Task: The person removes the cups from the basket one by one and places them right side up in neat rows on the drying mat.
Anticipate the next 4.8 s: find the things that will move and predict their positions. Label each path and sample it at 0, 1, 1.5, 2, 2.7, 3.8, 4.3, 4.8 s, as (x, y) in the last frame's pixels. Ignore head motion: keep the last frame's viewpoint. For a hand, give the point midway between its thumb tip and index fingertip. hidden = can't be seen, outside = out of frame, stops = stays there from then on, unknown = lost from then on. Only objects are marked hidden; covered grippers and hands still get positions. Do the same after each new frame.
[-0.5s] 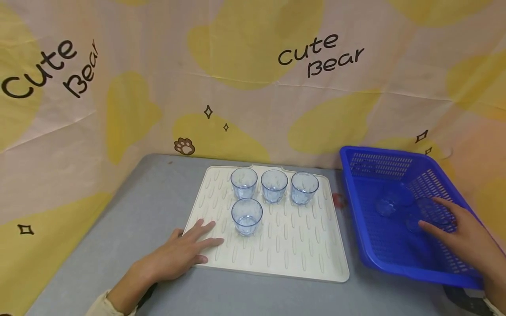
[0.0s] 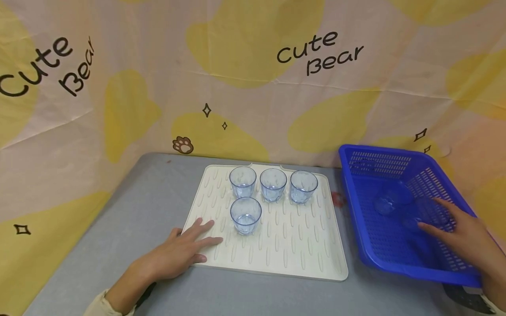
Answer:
clear blue plastic cup: (424, 216) (413, 226) (407, 225) (404, 218) (383, 212) (302, 213) (288, 214) (283, 217)
right hand: (427, 209) (412, 221) (401, 216) (400, 207) (378, 204) (293, 209) (278, 211) (274, 215)

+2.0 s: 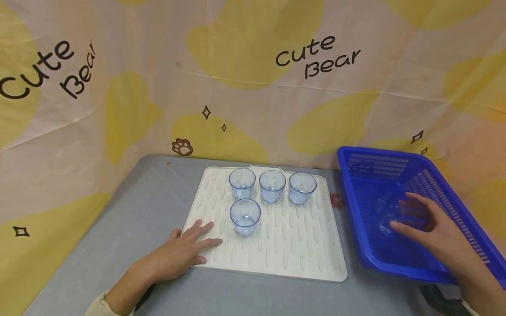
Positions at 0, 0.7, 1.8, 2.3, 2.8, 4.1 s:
clear blue plastic cup: (402, 219) (381, 213) (301, 214) (287, 215) (282, 218) (281, 220)
right hand: (398, 208) (376, 205) (292, 210) (277, 212) (273, 216) (281, 204)

